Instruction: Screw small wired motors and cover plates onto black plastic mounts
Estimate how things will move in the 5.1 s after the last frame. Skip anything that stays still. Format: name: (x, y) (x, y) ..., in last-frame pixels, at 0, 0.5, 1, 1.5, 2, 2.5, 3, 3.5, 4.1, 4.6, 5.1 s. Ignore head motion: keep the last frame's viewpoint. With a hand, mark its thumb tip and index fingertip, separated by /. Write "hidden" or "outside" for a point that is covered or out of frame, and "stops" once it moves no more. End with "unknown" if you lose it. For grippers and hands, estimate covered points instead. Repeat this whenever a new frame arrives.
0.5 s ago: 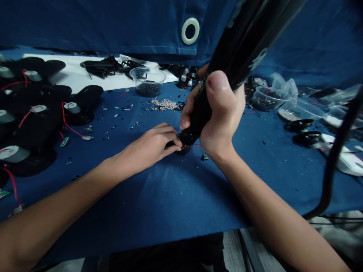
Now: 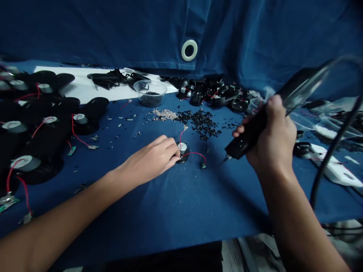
black electric screwdriver: (267, 117) (242, 156) (236, 159) (249, 155) (249, 155) (249, 155) (249, 155) (249, 155) (249, 155) (249, 155) (241, 161)
wired motor on round black mount: (182, 152) (177, 148) (179, 147) (179, 147) (180, 145) (182, 151) (183, 158) (182, 156) (182, 155) (185, 157) (163, 159)
oblong black cover plate: hidden hidden hidden hidden (108, 81) (94, 86) (156, 168) (165, 161) (166, 160) (168, 169) (181, 161)
left hand: (179, 157)/(178, 158) (173, 151)/(171, 156) (167, 139)/(169, 136) (109, 71)/(106, 67) (115, 82)/(100, 73) (95, 98)/(98, 94) (157, 180)/(162, 165) (162, 170)/(172, 164) (164, 169)/(173, 163) (183, 158)/(188, 158) (174, 158)/(160, 153)
right hand: (274, 99)/(264, 109) (238, 141)/(256, 139) (237, 147)/(249, 145) (175, 146)/(170, 129) (177, 147)/(182, 143) (180, 154)/(180, 147) (183, 160)/(182, 153) (183, 159)/(178, 152) (180, 171)/(173, 145) (190, 162)/(191, 134) (234, 148)/(254, 145)

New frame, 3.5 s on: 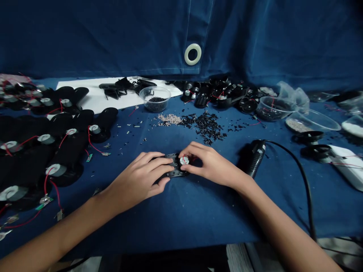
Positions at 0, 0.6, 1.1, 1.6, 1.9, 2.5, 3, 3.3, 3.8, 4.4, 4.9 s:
black electric screwdriver: (255, 160) (255, 160) (255, 160) (247, 166) (257, 162) (254, 110) (231, 133) (229, 134) (229, 127) (221, 133) (218, 133)
wired motor on round black mount: (184, 163) (184, 162) (187, 165) (166, 166) stops
oblong black cover plate: (169, 167) (170, 166) (172, 175) (184, 167) (185, 167) (186, 163) stops
left hand: (165, 176)/(174, 171) (167, 176)/(175, 169) (185, 165)/(190, 165) (176, 165)/(164, 160) (174, 180)/(178, 156) (181, 157)/(179, 133) (161, 106)/(162, 103) (160, 101)/(159, 102) (170, 99)/(172, 106) (174, 148)/(179, 149) (172, 148)/(176, 151)
right hand: (184, 167)/(180, 159) (181, 178)/(176, 153) (191, 170)/(193, 142) (239, 152)/(262, 149) (253, 149)/(259, 149) (273, 91)/(264, 97) (244, 113)/(239, 123) (243, 114)/(238, 124) (243, 113)/(236, 123) (234, 118)/(228, 126) (227, 119)/(225, 129)

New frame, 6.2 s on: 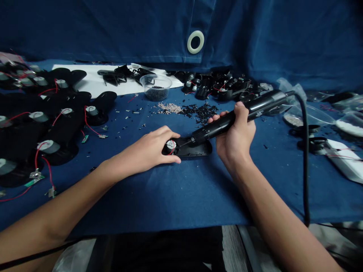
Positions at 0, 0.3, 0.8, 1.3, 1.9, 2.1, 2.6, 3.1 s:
black electric screwdriver: (233, 119) (235, 116) (208, 54) (201, 54) (203, 59) (202, 60) (203, 59) (218, 81)
right hand: (242, 101)/(236, 110) (244, 99)/(240, 107) (176, 76)/(196, 60) (174, 68)/(179, 80) (176, 69)/(181, 81) (179, 68)/(180, 81) (166, 85)/(174, 82) (176, 142)/(173, 139)

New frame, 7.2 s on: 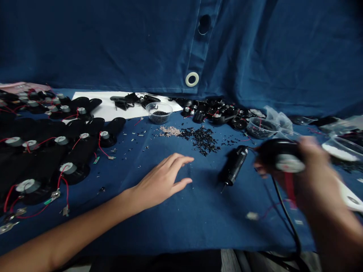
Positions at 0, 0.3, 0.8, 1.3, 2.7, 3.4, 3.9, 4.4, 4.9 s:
wired motor on round black mount: (282, 156) (189, 162) (176, 160) (178, 157) (177, 159) stops
left hand: (190, 181)/(195, 162) (192, 176)/(192, 158) (180, 170)/(180, 160) (177, 169)/(179, 159) (176, 167)/(181, 155) stops
right hand: (269, 138)/(245, 152) (190, 147)/(186, 174) (196, 150)/(193, 150) (195, 151)/(194, 151) (185, 165)/(184, 165) (184, 166)/(182, 166) (183, 167)/(182, 168) stops

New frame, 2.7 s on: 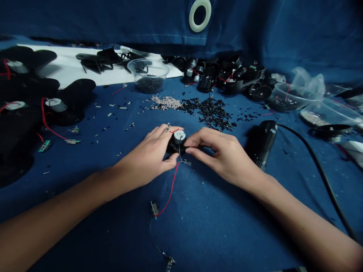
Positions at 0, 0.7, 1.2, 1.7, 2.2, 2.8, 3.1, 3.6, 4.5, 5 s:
right hand: (191, 150)/(189, 150) (189, 151)/(186, 152) (187, 153)/(185, 154) (189, 151)/(187, 152) (188, 152)/(188, 156) (187, 155)/(190, 161) (187, 155)/(190, 162) (189, 153)/(190, 158) (191, 153)/(187, 154) (191, 155)/(187, 158)

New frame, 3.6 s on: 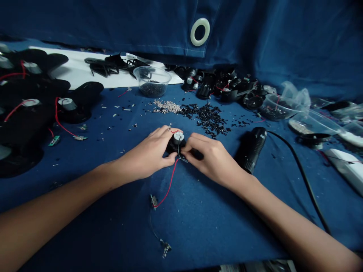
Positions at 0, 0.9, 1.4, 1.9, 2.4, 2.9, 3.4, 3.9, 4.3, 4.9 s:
black electric screwdriver: (253, 151) (253, 151) (253, 151) (253, 151) (253, 151) (253, 151) (253, 151) (253, 151) (250, 150) (293, 126)
left hand: (176, 152)/(182, 135) (175, 152)/(180, 134) (174, 153)/(180, 133) (175, 152)/(183, 135) (177, 151)/(183, 135) (170, 143)/(172, 129) (173, 148)/(179, 121) (162, 108)/(167, 108) (167, 107)/(166, 110) (168, 82)/(169, 83)
right hand: (187, 152)/(187, 156) (189, 153)/(185, 153) (188, 153)/(185, 157) (186, 147)/(185, 146) (198, 136)/(190, 135) (187, 141)/(184, 145) (186, 139)/(185, 150) (242, 120)/(244, 126) (239, 140)/(263, 131) (289, 114)/(285, 117)

